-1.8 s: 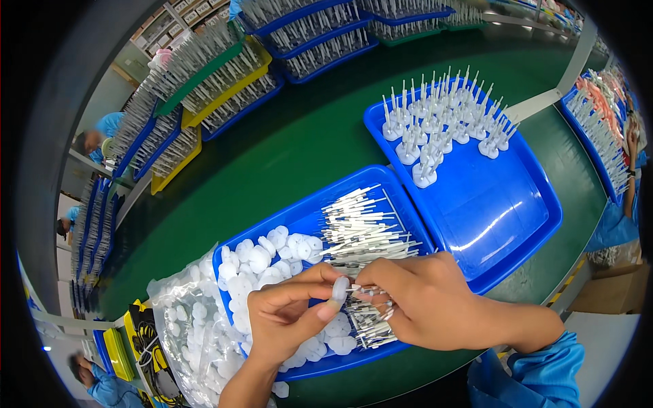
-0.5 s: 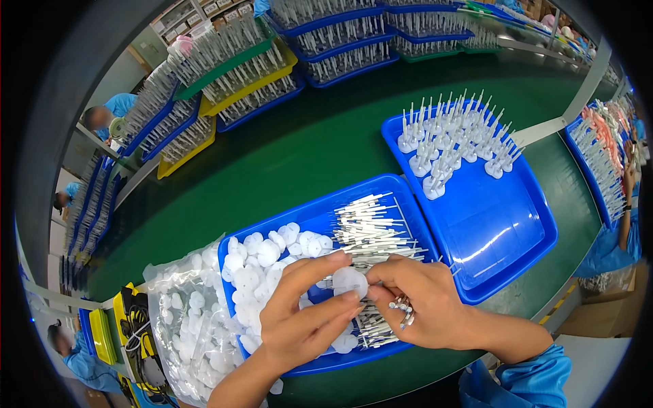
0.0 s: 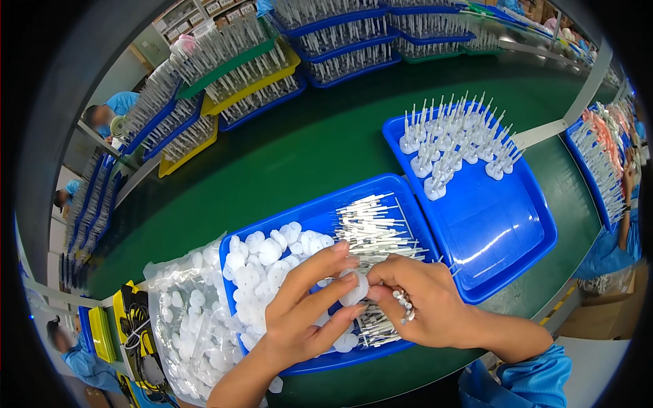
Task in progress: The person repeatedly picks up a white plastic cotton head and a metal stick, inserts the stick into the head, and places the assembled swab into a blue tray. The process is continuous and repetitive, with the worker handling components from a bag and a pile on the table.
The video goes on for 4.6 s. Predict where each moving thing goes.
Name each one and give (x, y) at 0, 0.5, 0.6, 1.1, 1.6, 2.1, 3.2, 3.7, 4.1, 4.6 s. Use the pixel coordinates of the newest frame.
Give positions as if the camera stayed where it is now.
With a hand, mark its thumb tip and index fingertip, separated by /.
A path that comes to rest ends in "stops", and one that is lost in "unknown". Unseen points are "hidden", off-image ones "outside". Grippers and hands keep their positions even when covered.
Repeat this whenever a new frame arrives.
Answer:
white plastic head: (353, 289) (339, 265) (341, 265) (337, 269) (341, 276) (345, 284) (354, 284) (353, 293) (337, 278) (345, 268)
bunch of white-tipped metal sticks: (404, 304) (394, 294) (395, 288) (396, 287) (398, 296) (396, 298) (407, 303) (409, 310) (392, 287) (395, 284)
white-tipped metal stick: hidden (353, 289) (356, 289) (356, 281) hidden hidden hidden hidden hidden (350, 304)
white-tipped metal stick: hidden hidden hidden (365, 274) (365, 283) (363, 284) hidden hidden hidden (367, 299)
left hand: (356, 303)/(350, 272) (326, 270)/(336, 250) (328, 273)/(339, 259) (337, 293)/(331, 269) (342, 301)/(332, 276) (344, 304)/(343, 281) (357, 306)/(348, 270) (357, 312)/(357, 292) (337, 292)/(328, 256) (330, 280)/(334, 266)
right hand: (373, 300)/(371, 276) (397, 294)/(365, 262) (397, 291)/(369, 263) (388, 289)/(380, 270) (388, 295)/(379, 277) (375, 297)/(376, 282) (373, 294)/(375, 276) (369, 299)/(371, 284) (379, 291)/(376, 278) (384, 283)/(374, 268)

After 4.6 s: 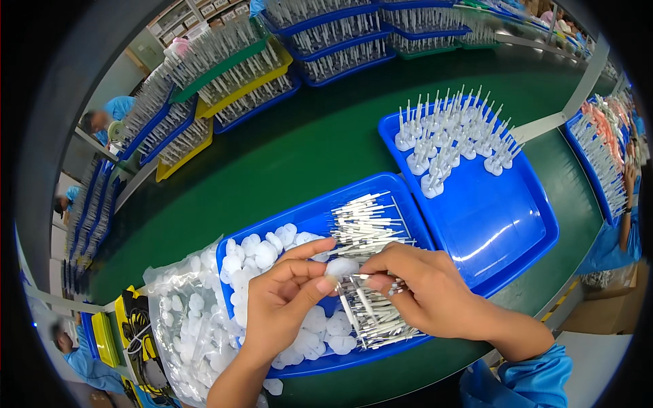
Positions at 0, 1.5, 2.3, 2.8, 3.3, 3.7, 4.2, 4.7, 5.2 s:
white plastic head: (342, 269) (345, 286) (351, 294) (348, 288) (349, 291) (349, 293) (351, 293) (332, 264) (477, 177)
bunch of white-tipped metal sticks: (393, 286) (388, 300) (399, 299) (405, 299) (404, 308) (404, 310) (405, 307) (396, 299) (495, 179)
white-tipped metal stick: (347, 306) (365, 307) (372, 336) hidden hidden hidden hidden hidden hidden
white-tipped metal stick: (363, 276) (360, 286) (362, 293) hidden hidden hidden hidden hidden hidden
left hand: (326, 282)/(331, 267) (345, 309)/(339, 284) (343, 319)/(345, 291) (356, 310)/(342, 275) (355, 310)/(353, 288) (355, 309)/(354, 291) (358, 311)/(355, 287) (309, 264)/(325, 240) (280, 263)/(269, 237)
right hand: (382, 284)/(371, 269) (368, 298)/(374, 282) (376, 304)/(380, 285) (377, 289)/(369, 275) (374, 298)/(373, 286) (375, 301)/(371, 289) (378, 295)/(372, 285) (368, 292)/(363, 273) (485, 181)/(488, 177)

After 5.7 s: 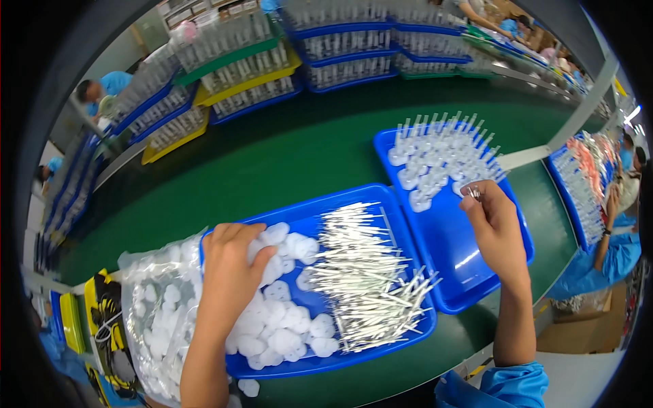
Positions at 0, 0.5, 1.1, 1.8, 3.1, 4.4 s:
white plastic head: hidden (321, 266) (328, 273) (335, 289) (334, 292) (328, 275)
bunch of white-tipped metal sticks: (473, 193) (386, 270) (380, 288) (370, 297) (388, 301) hidden
white-tipped metal stick: hidden (362, 271) (351, 277) (350, 289) hidden (354, 297)
left hand: (267, 251)/(258, 230) (296, 269)/(316, 238) (319, 294)/(323, 272) (326, 312)/(333, 290) (337, 311)/(339, 288) (319, 293)/(318, 277)
right hand: (465, 201)/(465, 197) (368, 280)/(360, 265) (355, 289)/(358, 277) (358, 296)/(362, 288) (357, 298)/(349, 286) (363, 288)/(358, 278)

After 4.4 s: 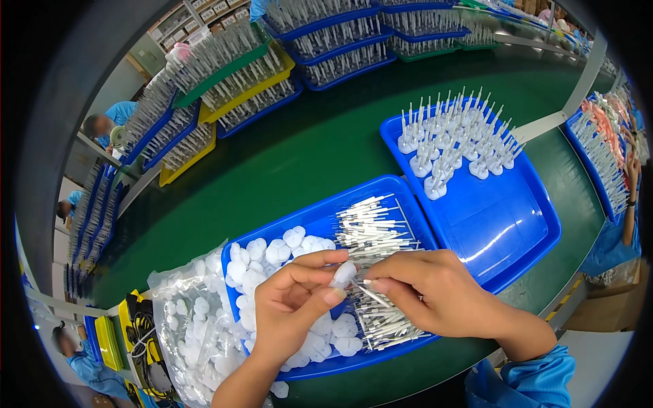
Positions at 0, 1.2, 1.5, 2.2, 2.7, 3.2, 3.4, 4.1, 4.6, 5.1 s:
white plastic head: (343, 275) (349, 292) (355, 291) (355, 291) (335, 281) (283, 236) (297, 242) (339, 276) stops
white-tipped metal stick: (371, 296) hidden hidden hidden (360, 296) (288, 273) (304, 284) (345, 315) (358, 301) (360, 302)
white-tipped metal stick: (368, 283) (365, 290) (369, 289) hidden hidden (307, 266) (322, 271) (366, 307) (365, 289) hidden
white-tipped metal stick: hidden hidden hidden hidden hidden hidden (363, 240) (361, 277) (362, 273) (356, 277)
left hand: (335, 294)/(333, 278) (343, 312)/(348, 290) (350, 314)/(353, 291) (357, 311)/(359, 293) (334, 295)/(322, 265) (268, 241)/(279, 227) (285, 253)/(296, 247) (319, 282)/(325, 280) (336, 299)/(328, 274) (342, 302)/(332, 280)
right hand: (378, 287)/(374, 276) (377, 297)/(383, 284) (375, 296)/(390, 286) (375, 297)/(373, 285) (377, 287)/(369, 269) (349, 257)/(343, 251) (368, 245)/(367, 235) (376, 286)/(368, 272) (379, 285)/(380, 279) (368, 291)/(375, 278)

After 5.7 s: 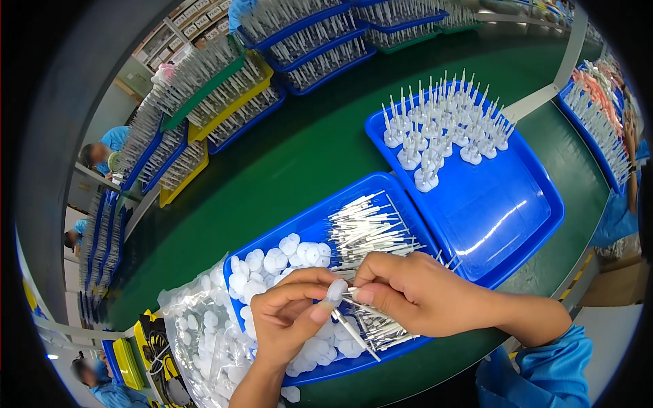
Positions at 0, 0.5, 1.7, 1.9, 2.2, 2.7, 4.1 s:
white plastic head: (336, 292) (344, 291) (339, 302) (326, 293) (372, 258) (461, 163) (453, 168)
white-tipped metal stick: (356, 336) (366, 322) hidden hidden hidden hidden hidden
left hand: (329, 312)/(329, 291) (344, 315)/(339, 290) (352, 317)/(343, 294) (327, 308)/(322, 275) (321, 294)/(321, 277) (301, 292)/(286, 269) (312, 278)/(321, 269)
right hand: (359, 295)/(367, 290) (363, 296)/(371, 287) (365, 303)/(359, 294) (367, 305)/(353, 288) (405, 253)/(399, 240) (472, 169)/(478, 169) (363, 268)/(353, 252)

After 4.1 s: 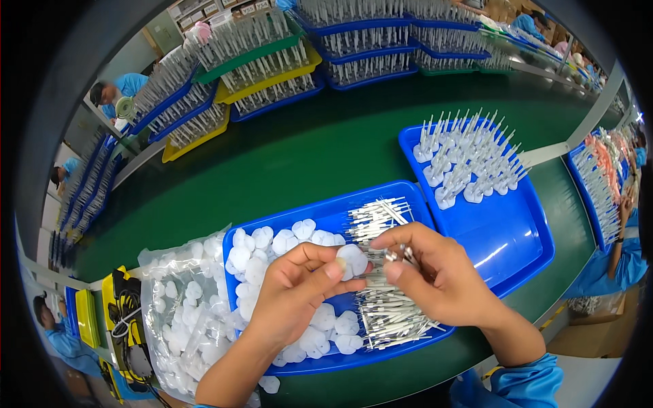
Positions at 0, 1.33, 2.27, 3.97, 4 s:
white plastic head: (351, 261) (355, 278) (359, 279) (344, 259) (346, 262)
left hand: (334, 265)/(342, 258) (347, 295)/(349, 274) (354, 304)/(357, 279) (330, 264)/(338, 252) (331, 265)/(339, 255)
right hand: (389, 264)/(380, 247) (381, 286)/(386, 279) (376, 284)/(387, 279) (391, 276)/(380, 255) (390, 278)/(379, 259)

